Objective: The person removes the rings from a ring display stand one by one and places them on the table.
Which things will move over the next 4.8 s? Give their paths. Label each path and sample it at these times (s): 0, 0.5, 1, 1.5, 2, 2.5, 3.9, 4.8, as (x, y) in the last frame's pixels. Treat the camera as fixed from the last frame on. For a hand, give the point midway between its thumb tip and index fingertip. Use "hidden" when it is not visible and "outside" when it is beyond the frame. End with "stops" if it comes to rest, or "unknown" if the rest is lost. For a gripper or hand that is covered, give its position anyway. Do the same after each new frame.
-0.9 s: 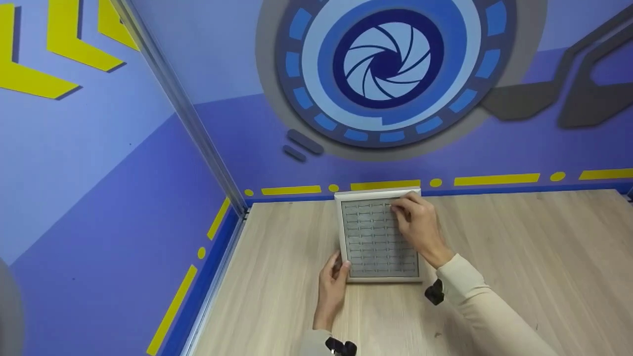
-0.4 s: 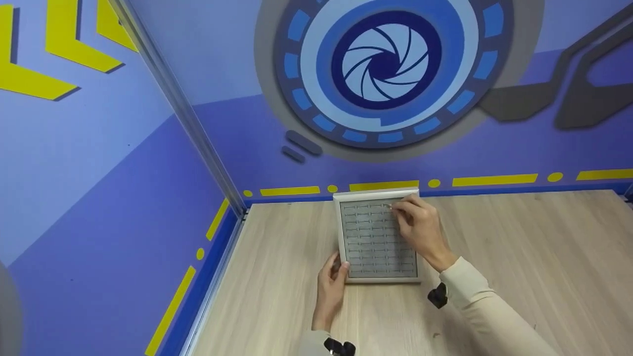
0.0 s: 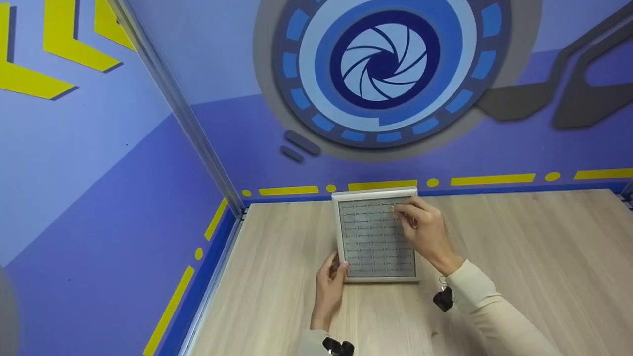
small metal ring: (393, 209) (401, 214) (409, 220) (421, 227) (434, 232) (445, 248) (466, 288) (468, 288)
right hand: (399, 215) (408, 219) (415, 225) (427, 233) (439, 237) (453, 255) (470, 293) (474, 294)

